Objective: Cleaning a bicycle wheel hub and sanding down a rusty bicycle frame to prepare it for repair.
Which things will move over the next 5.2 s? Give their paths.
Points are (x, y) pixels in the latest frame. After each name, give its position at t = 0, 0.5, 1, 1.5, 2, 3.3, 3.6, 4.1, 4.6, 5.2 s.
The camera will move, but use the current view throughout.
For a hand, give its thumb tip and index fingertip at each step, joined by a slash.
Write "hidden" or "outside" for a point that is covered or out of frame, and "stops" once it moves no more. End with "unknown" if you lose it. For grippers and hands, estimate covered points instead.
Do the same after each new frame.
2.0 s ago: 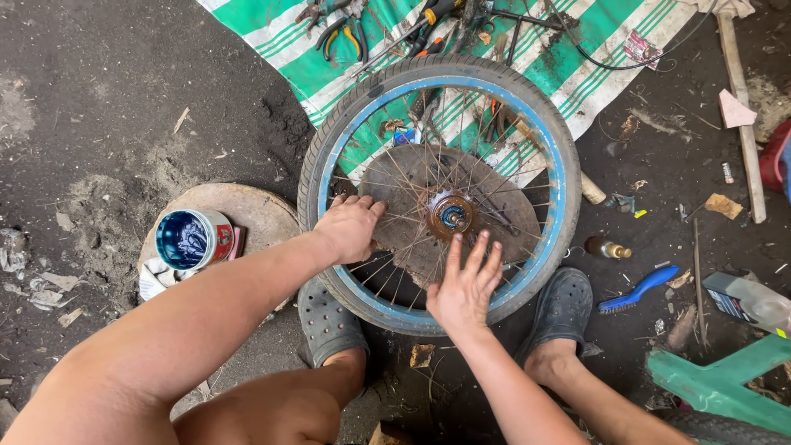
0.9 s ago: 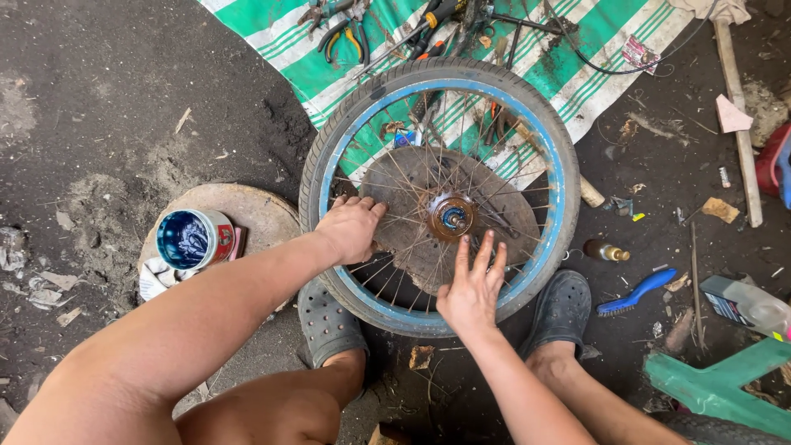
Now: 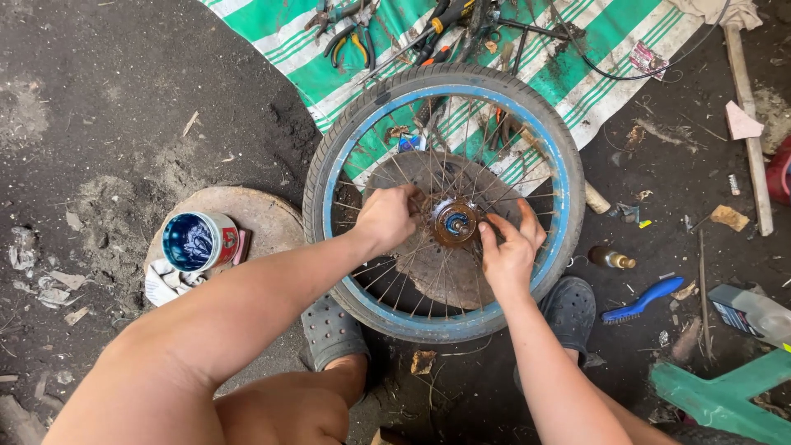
left hand: (417, 223)/(419, 208) (422, 220)/(423, 208) (422, 221)/(422, 209) (422, 221)/(421, 207) (424, 222)/(422, 208) (396, 238)/(393, 219) (394, 237)/(389, 216) (394, 235)/(391, 216) (392, 238)/(388, 219) (379, 248)/(378, 229)
right hand: (483, 227)/(490, 216) (479, 225)/(482, 220) (478, 223)/(481, 221) (478, 223)/(480, 222) (478, 221)/(482, 218) (449, 286)/(454, 259) (480, 243)/(477, 212) (418, 238)/(436, 210) (446, 218)/(465, 193) (464, 300)/(467, 259)

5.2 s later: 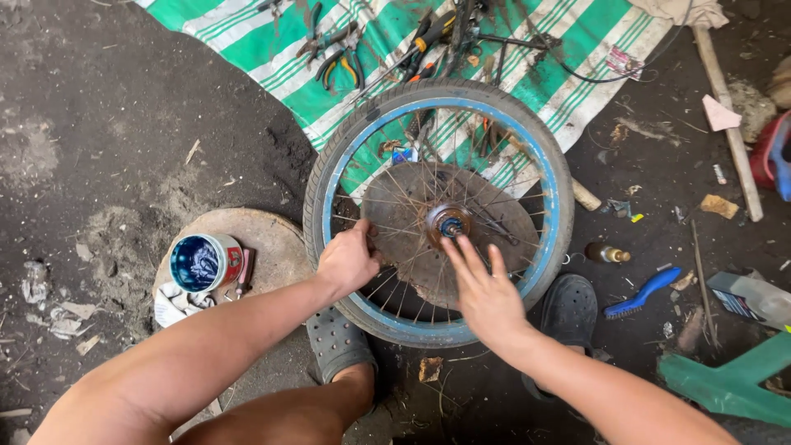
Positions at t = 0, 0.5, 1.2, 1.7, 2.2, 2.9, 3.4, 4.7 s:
blue-rimmed bicycle wheel: (440, 213) (440, 234) (449, 250) stops
stained white rag: (177, 305) (177, 305) (177, 305) (177, 305) (158, 348) (519, 232) (642, 254) (651, 327)
left hand: (376, 257)/(373, 240) (434, 280)/(420, 246) (239, 263)/(235, 224) (237, 402)/(233, 406) (102, 338)/(109, 333) (561, 172)/(548, 146) (647, 174)/(596, 163) (727, 330)/(711, 290)
right hand: (461, 303)/(461, 262) (659, 342)/(621, 318) (650, 337)/(633, 298) (607, 250)/(595, 225) (648, 262)/(628, 239) (569, 293)/(567, 210) (751, 270)/(739, 237) outside

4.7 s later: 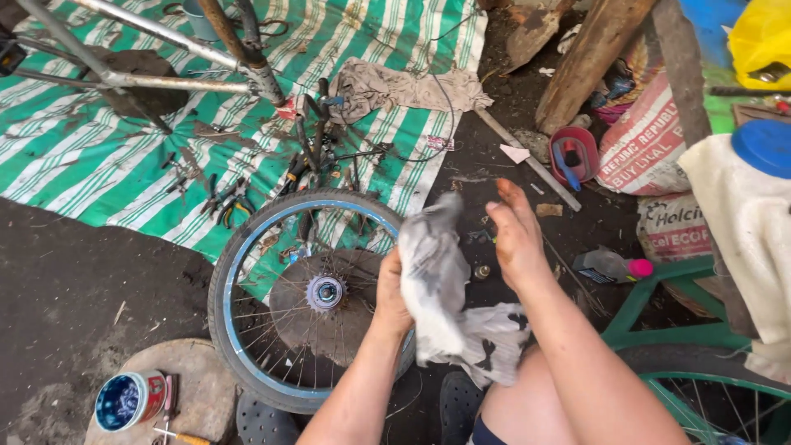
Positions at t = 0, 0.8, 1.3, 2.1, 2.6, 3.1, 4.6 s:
stained white rag: (442, 290) (398, 230) (451, 255) (400, 227) (434, 240) (420, 238) (403, 223)
left hand: (457, 268)/(448, 250) (409, 173)/(420, 169) (437, 223)/(457, 220) (403, 205)/(399, 207) (445, 227)/(458, 221) (404, 199)/(412, 198) (406, 206)/(427, 204)
right hand: (494, 203)/(503, 182) (373, 314)/(386, 223) (449, 202)/(445, 187) (437, 229)/(435, 210) (449, 203)/(429, 200) (412, 232)/(405, 234) (409, 217)/(414, 190)

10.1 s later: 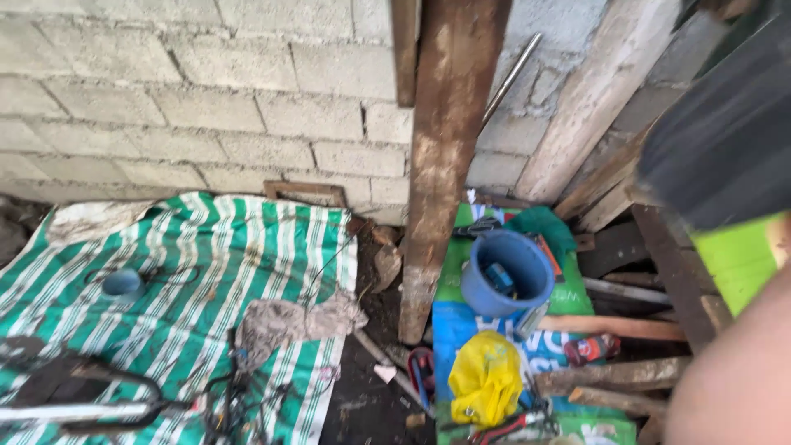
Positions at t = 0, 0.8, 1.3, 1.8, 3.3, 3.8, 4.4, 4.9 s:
dark sandpaper sheet: (723, 130) outside outside outside outside outside outside outside
left hand: (291, 427)/(286, 413) outside outside outside outside outside outside outside
right hand: (738, 204)/(740, 201) outside outside outside outside outside outside outside

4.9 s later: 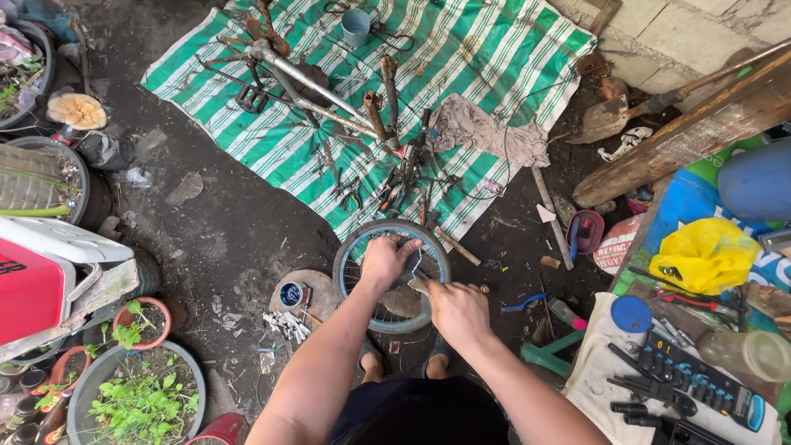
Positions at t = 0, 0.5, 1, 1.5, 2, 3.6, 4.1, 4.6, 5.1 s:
dark sandpaper sheet: (407, 267) (314, 271) (388, 272) (430, 281) (367, 300) (397, 258) (300, 140) (297, 207) (289, 192)
torn piece of dark sandpaper: (420, 286) (488, 316) (652, 367) (685, 328) hidden hidden hidden hidden hidden
left hand: (421, 242)/(407, 259) (306, 227)/(297, 247) (376, 243)/(382, 242) (417, 260)/(414, 262) (360, 286)/(358, 286) (168, 323)/(177, 329) (95, 125)/(107, 139) (99, 90)/(114, 87) (215, 89)/(222, 92)
right hand: (429, 293)/(432, 293) (496, 312)/(510, 334) (649, 387)/(649, 392) (524, 316)/(521, 317) (371, 314)/(360, 308) (391, 258)/(396, 254) (298, 141)/(308, 141) (303, 202)/(299, 201) (282, 195)/(299, 191)

